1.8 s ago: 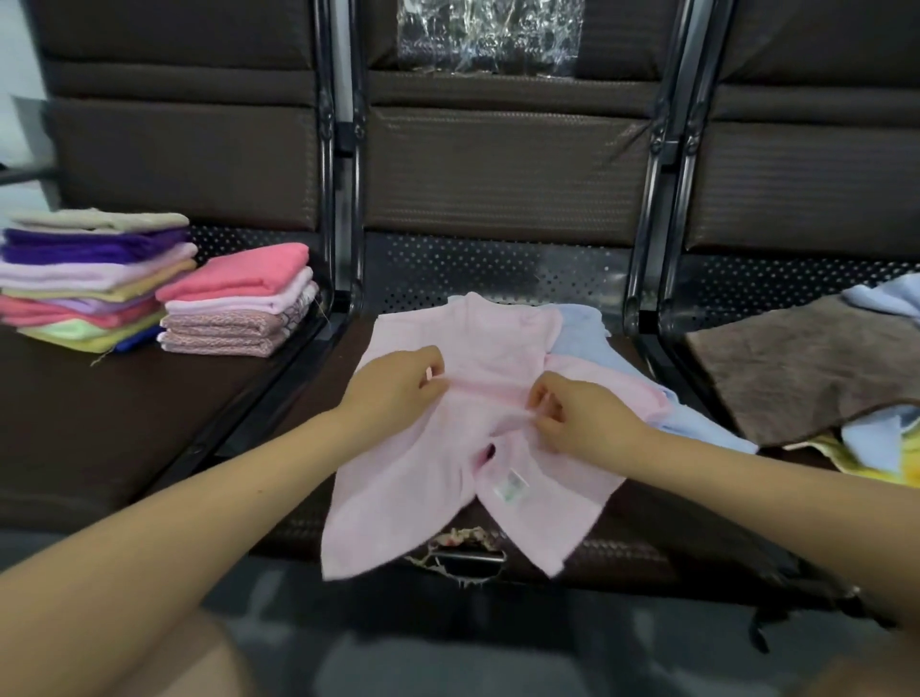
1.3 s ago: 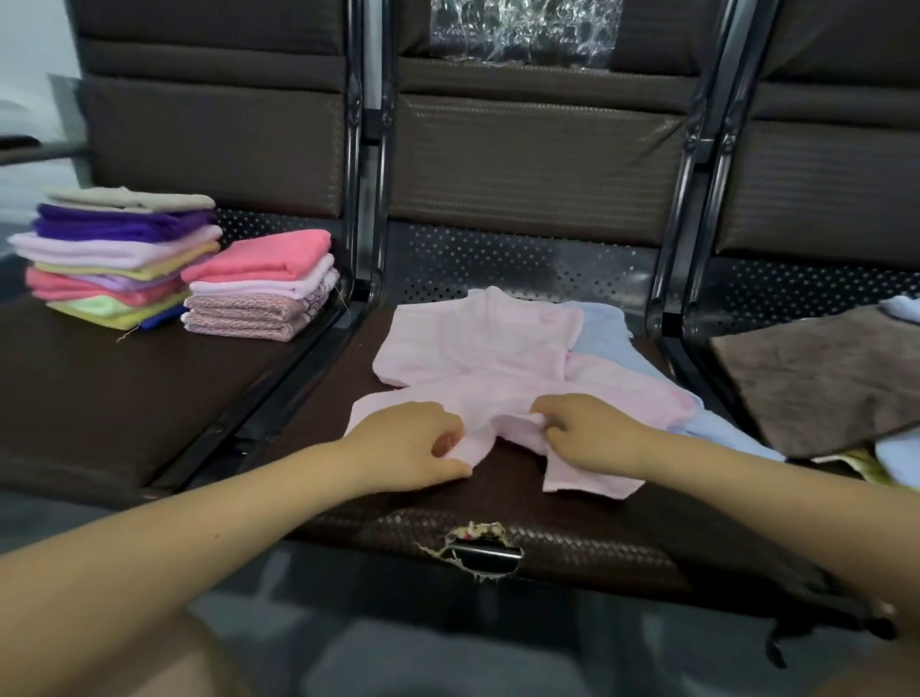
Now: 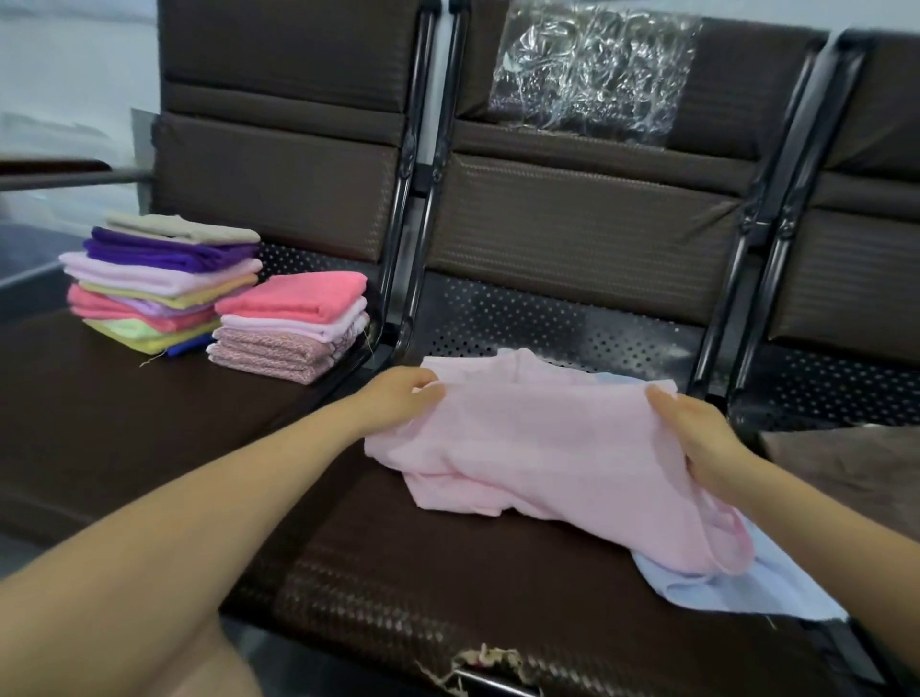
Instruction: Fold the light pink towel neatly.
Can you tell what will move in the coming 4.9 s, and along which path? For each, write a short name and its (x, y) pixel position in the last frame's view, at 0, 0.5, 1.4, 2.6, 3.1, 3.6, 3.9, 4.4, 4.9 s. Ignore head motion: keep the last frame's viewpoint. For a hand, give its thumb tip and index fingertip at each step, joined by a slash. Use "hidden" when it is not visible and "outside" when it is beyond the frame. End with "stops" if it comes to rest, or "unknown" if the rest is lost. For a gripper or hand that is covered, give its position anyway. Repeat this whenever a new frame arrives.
light pink towel: (553, 453) (513, 508) (528, 513) (530, 512) (528, 505) (567, 330) (548, 285) (516, 469) (506, 516)
left hand: (440, 386)/(423, 405) (456, 464)/(431, 481) (392, 395)/(391, 403) (396, 403)/(396, 400) (392, 399)/(387, 403) (373, 177)/(390, 182) (296, 41)/(326, 67) (368, 243)/(368, 270) (386, 347)/(391, 348)
right hand: (643, 389)/(631, 404) (561, 482)/(600, 509) (598, 411)/(612, 423) (595, 428)/(624, 432) (599, 416)/(626, 426) (768, 184)/(754, 211) (842, 95)/(802, 150) (711, 237)/(703, 249) (636, 385)/(637, 386)

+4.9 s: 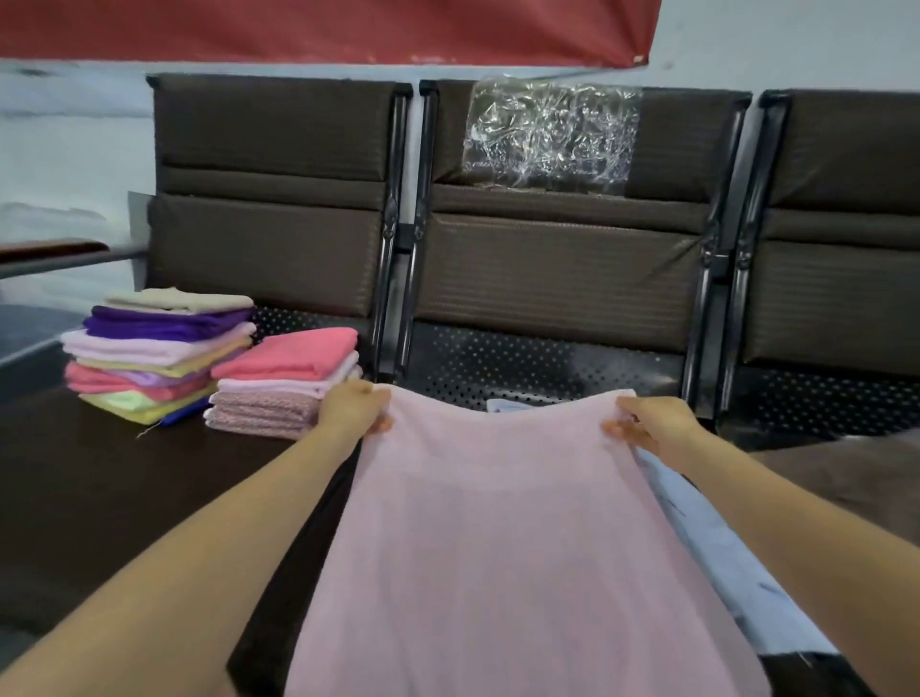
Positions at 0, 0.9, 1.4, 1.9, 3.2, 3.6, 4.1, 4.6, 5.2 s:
light pink towel: (510, 560) (532, 608) (532, 584) (556, 613) (536, 545) (511, 551) (520, 526) (508, 587) (502, 508)
left hand: (380, 400)/(386, 400) (511, 494)/(518, 496) (528, 661)/(532, 619) (538, 658)/(534, 618) (566, 610)/(531, 623) (476, 576)/(426, 566) (377, 467)/(385, 484) (377, 516)/(392, 537) (387, 419)/(382, 437)
right hand: (623, 418)/(624, 418) (650, 486)/(653, 493) (684, 630)/(673, 578) (749, 682)/(739, 656) (573, 625)/(602, 641) (601, 532)/(614, 548) (676, 480)/(678, 507) (660, 587)/(632, 604) (622, 440)/(621, 435)

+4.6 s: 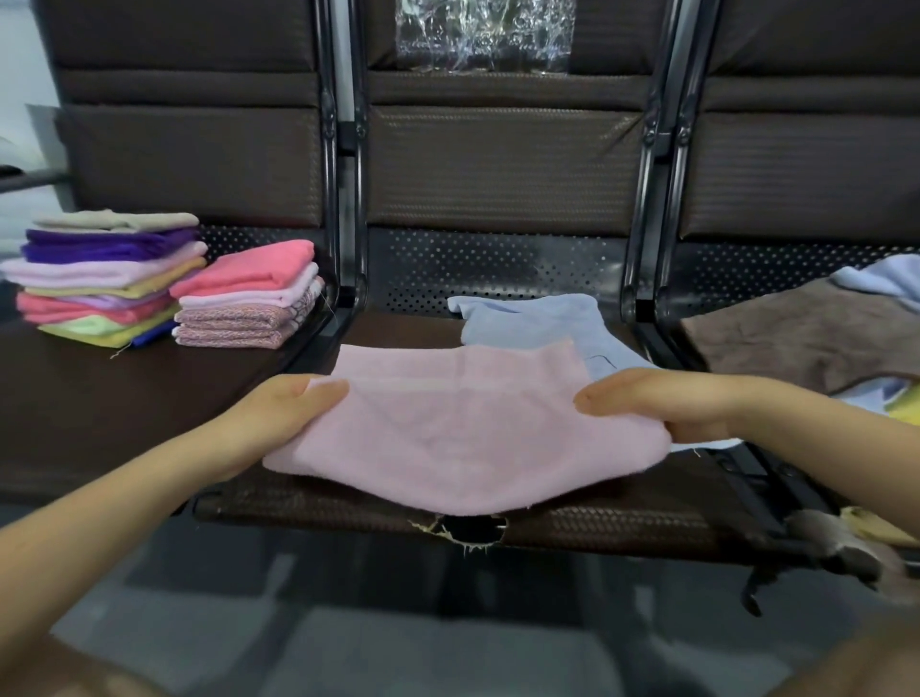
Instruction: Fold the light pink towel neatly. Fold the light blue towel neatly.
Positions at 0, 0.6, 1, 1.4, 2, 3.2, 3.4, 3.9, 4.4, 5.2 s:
light pink towel: (463, 428) (462, 383) (462, 394) (456, 389) (468, 386) (430, 386) (426, 395) (439, 391) (281, 233) (244, 256)
left hand: (345, 383)/(361, 400) (349, 315)/(346, 330) (349, 343)/(348, 343) (334, 356)/(319, 378) (380, 369)/(363, 377) (381, 319)/(385, 327) (368, 379)/(367, 379) (410, 357)/(407, 375) (219, 195)/(219, 200) (308, 248)/(318, 263)
right hand: (580, 407)/(560, 425) (564, 313)/(564, 310) (552, 343)/(585, 345) (533, 347)/(552, 362) (564, 332)/(569, 337) (478, 338)/(486, 347) (464, 366)/(482, 372) (448, 364)/(450, 373) (307, 212)/(315, 223) (440, 262)/(440, 268)

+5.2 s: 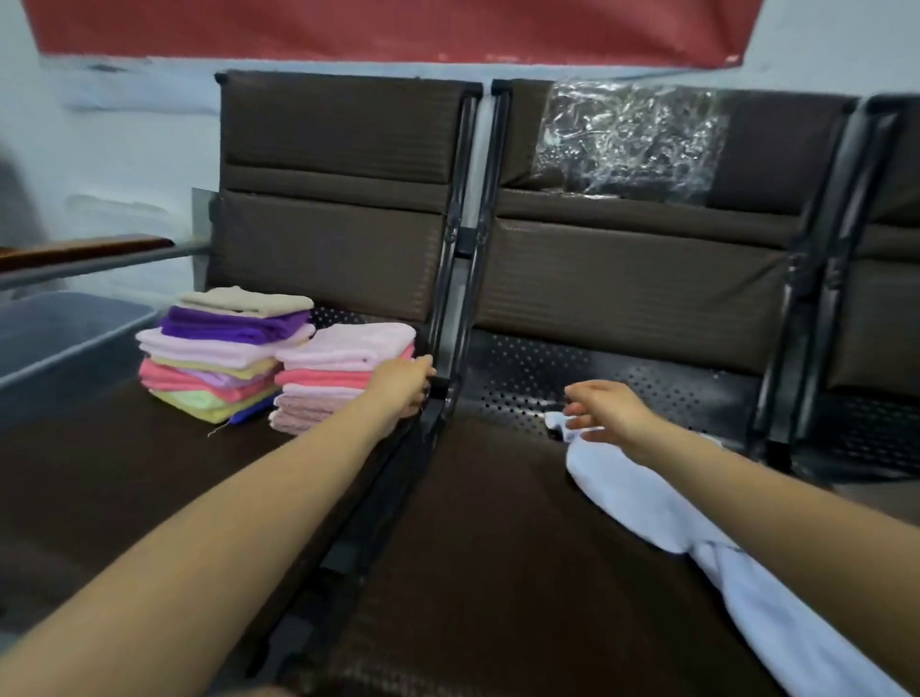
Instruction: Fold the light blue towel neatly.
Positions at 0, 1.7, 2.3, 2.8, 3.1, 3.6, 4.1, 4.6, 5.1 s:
light blue towel: (683, 532) (713, 557) (647, 547) (647, 556) (639, 551) (638, 547) (644, 565) (637, 576) (621, 552)
right hand: (566, 391)/(563, 396) (709, 510)/(697, 535) (844, 490)/(867, 514) (766, 555)/(799, 570) (717, 525)/(708, 496) (651, 502)/(668, 510) (640, 496)/(664, 506) (689, 547)/(697, 560) (752, 617)/(734, 586)

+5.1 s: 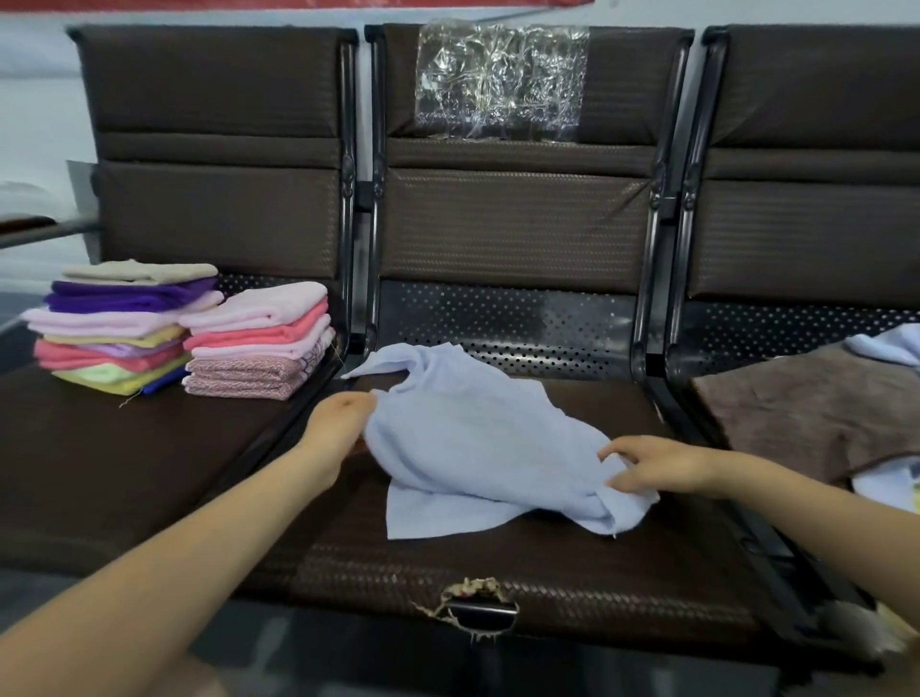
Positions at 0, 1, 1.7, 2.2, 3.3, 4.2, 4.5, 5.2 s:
light blue towel: (489, 443) (505, 443) (528, 545) (496, 506) (510, 487) (506, 522) (506, 522) (494, 460)
left hand: (382, 395)/(381, 409) (408, 401)/(425, 389) (380, 470)/(374, 482) (409, 392)/(393, 407) (457, 399)/(445, 412) (503, 449)/(483, 452) (454, 575)/(447, 529) (427, 428)/(422, 430)
right hand: (601, 480)/(595, 462) (605, 430)/(617, 424) (645, 442)/(627, 433) (542, 390)/(554, 402) (569, 418)/(598, 413) (548, 388)/(547, 397) (510, 569)/(522, 526) (448, 511)/(478, 502)

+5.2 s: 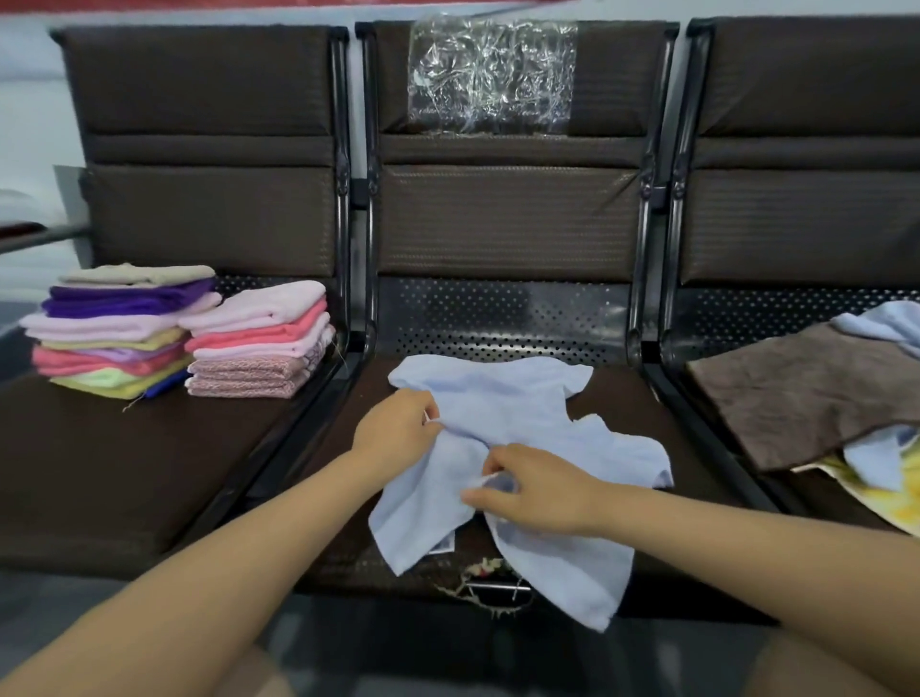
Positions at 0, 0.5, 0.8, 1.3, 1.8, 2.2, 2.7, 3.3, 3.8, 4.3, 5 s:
light blue towel: (503, 446) (519, 464) (527, 441) (519, 421) (510, 415) (490, 424) (514, 501) (522, 479) (520, 490) (520, 482) (517, 364)
left hand: (436, 418)/(431, 420) (500, 462)/(469, 463) (459, 404)/(472, 419) (460, 367)/(456, 380) (409, 372)/(401, 387) (433, 398)/(421, 414) (446, 448)/(428, 467) (432, 368)/(426, 369) (434, 396)/(428, 385) (432, 385)/(426, 383) (381, 269)/(377, 273)
right hand: (463, 495)/(490, 486) (501, 420)/(512, 446) (540, 426)/(545, 429) (553, 393)/(587, 407) (596, 350)/(588, 366) (534, 424)/(556, 442) (556, 462)/(577, 487) (595, 375)/(602, 396) (597, 398)/(606, 401) (602, 407)/(608, 402) (642, 236)/(634, 268)

